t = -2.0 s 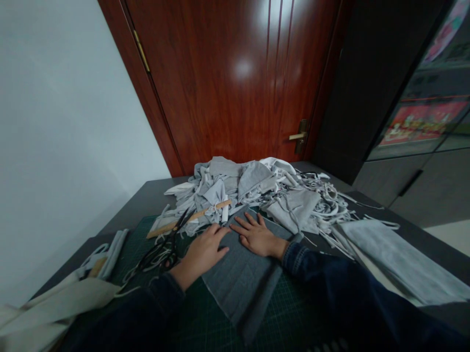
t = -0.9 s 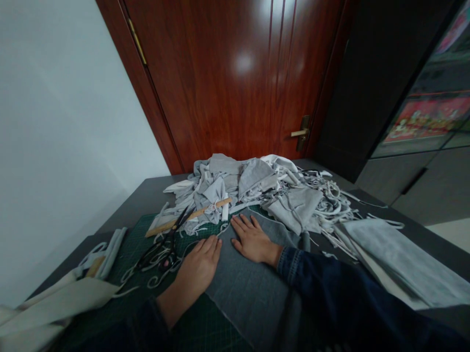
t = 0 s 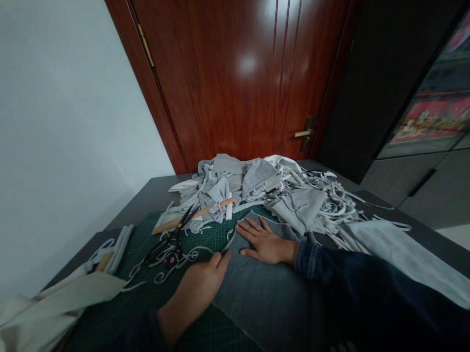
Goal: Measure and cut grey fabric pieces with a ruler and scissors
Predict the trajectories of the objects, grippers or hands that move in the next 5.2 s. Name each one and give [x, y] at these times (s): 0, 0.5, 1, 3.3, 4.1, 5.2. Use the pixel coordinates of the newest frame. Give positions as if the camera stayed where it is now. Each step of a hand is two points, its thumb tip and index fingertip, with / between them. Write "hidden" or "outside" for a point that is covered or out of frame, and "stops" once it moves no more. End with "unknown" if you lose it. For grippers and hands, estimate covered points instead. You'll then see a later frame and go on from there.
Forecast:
dark grey fabric piece: [264, 288] [258, 286] [254, 285] hidden [241, 268] [261, 268]
left hand: [213, 268]/[226, 256] [216, 250]/[217, 238] [211, 258]/[228, 247] unknown
right hand: [240, 254]/[234, 228] [231, 241]/[229, 225] [231, 241]/[230, 222] unknown

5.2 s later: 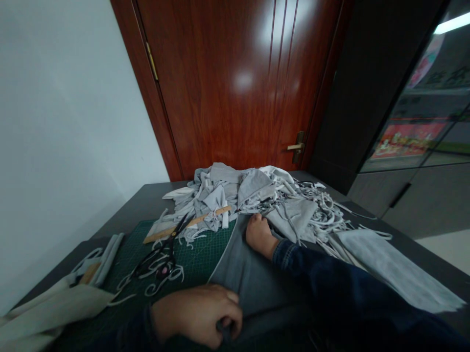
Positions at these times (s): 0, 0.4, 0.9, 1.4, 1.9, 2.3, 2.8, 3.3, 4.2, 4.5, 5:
dark grey fabric piece: [257, 279] [255, 279] [259, 286] [245, 280] [239, 278] [240, 276] [242, 276] [253, 285] [257, 284] [257, 284] [260, 283]
wooden ruler: [189, 224] [189, 224] [189, 224] [195, 223] [185, 216] [161, 204] [200, 191] [236, 242] [231, 247] [230, 249] [234, 247]
left hand: outside/[233, 346] [235, 299]/[250, 280] [205, 327]/[243, 319] [170, 230]/[171, 234] [153, 222]/[161, 214] [142, 204]/[146, 201] [184, 218]/[186, 219] [218, 265]/[223, 263] [217, 268]/[230, 248] [201, 278]/[226, 256] [228, 260]/[236, 244]
right hand: [248, 229]/[246, 223] [244, 226]/[238, 222] [254, 229]/[254, 227] [251, 229]/[250, 221] [250, 228]/[249, 217] [249, 227]/[249, 217] [249, 229]/[247, 218] [252, 233]/[250, 224] [262, 228]/[260, 214] [263, 230]/[260, 222] [263, 230]/[260, 221]

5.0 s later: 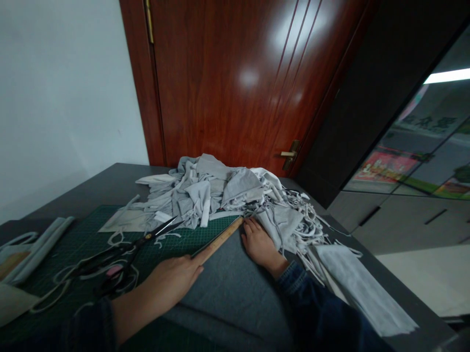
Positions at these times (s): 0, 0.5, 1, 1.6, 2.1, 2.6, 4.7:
dark grey fabric piece: [231, 291] [229, 291] [232, 296] [229, 302] [225, 301] [228, 295] [220, 294]
wooden ruler: [209, 250] [207, 253] [208, 253] [201, 262] [200, 264] [198, 266] [203, 256]
left hand: [200, 265]/[212, 247] [197, 268]/[213, 248] [195, 269]/[210, 250] [164, 328]/[195, 311] [167, 298]/[169, 290] [158, 305]/[172, 288] unknown
right hand: [244, 235]/[242, 224] [244, 235]/[236, 222] [244, 235]/[236, 223] [244, 237]/[236, 225] [232, 235]/[236, 229] [232, 239]/[235, 225] [227, 243]/[227, 230]

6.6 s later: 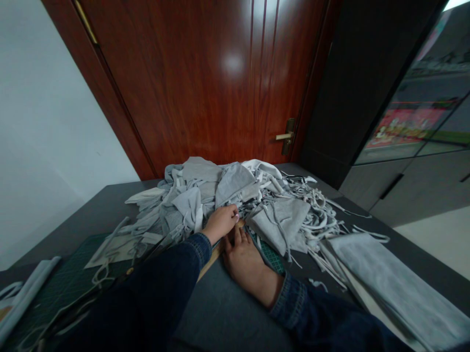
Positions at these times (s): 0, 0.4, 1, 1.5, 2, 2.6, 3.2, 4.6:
dark grey fabric piece: [224, 313] [224, 313] [224, 313] [224, 313] [224, 313] [224, 313] [228, 327] [231, 314]
wooden ruler: [211, 259] [212, 260] [209, 261] [203, 270] [203, 272] [208, 268] stops
pink tailor's chalk: [236, 214] [239, 215] [236, 218] [225, 232] [211, 249] [177, 289] [147, 351] [182, 282]
left hand: [237, 217]/[238, 217] [239, 216]/[240, 216] [236, 218]/[238, 220] [225, 232]/[225, 235] [211, 250]/[209, 254] [177, 293]/[172, 301] outside/[155, 351] [182, 281]/[182, 286]
right hand: [227, 250]/[226, 232] [226, 252]/[227, 232] [226, 253]/[230, 234] [223, 252]/[229, 234] [219, 255]/[232, 233] [221, 256]/[234, 237] [219, 263]/[233, 239] [214, 262]/[234, 238]

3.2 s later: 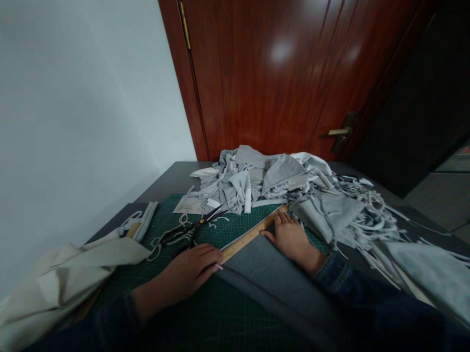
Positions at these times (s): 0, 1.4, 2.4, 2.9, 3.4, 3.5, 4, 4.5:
pink tailor's chalk: [219, 266] [237, 234] [223, 244] [212, 254] [216, 283] [213, 285] [205, 288] hidden
left hand: [217, 266]/[223, 268] [237, 233]/[237, 237] [223, 244]/[221, 250] [210, 253]/[209, 260] [210, 282]/[218, 286] [207, 283]/[218, 285] [199, 287]/[209, 291] [195, 298]/[204, 294]
right hand: [263, 231]/[275, 217] [259, 229]/[276, 216] [259, 228]/[275, 216] [260, 228]/[275, 215] [260, 231]/[272, 214] [260, 231]/[269, 216] [258, 236]/[263, 225] [260, 235]/[256, 227]

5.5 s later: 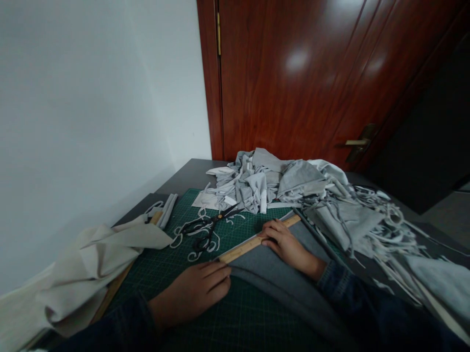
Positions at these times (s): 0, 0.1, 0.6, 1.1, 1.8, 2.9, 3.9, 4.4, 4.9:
pink tailor's chalk: hidden hidden hidden hidden hidden hidden hidden [225, 256] [245, 232]
left hand: [224, 284]/[232, 283] [228, 277]/[236, 277] [222, 284]/[229, 282] [218, 283]/[224, 277] [218, 285]/[225, 281] [218, 286]/[226, 282] [217, 277]/[227, 275] [225, 255]/[225, 257] [242, 234]/[244, 236]
right hand: [264, 241]/[260, 239] [267, 237]/[264, 236] [267, 237]/[260, 235] [262, 240]/[255, 238] [259, 242]/[252, 242] stops

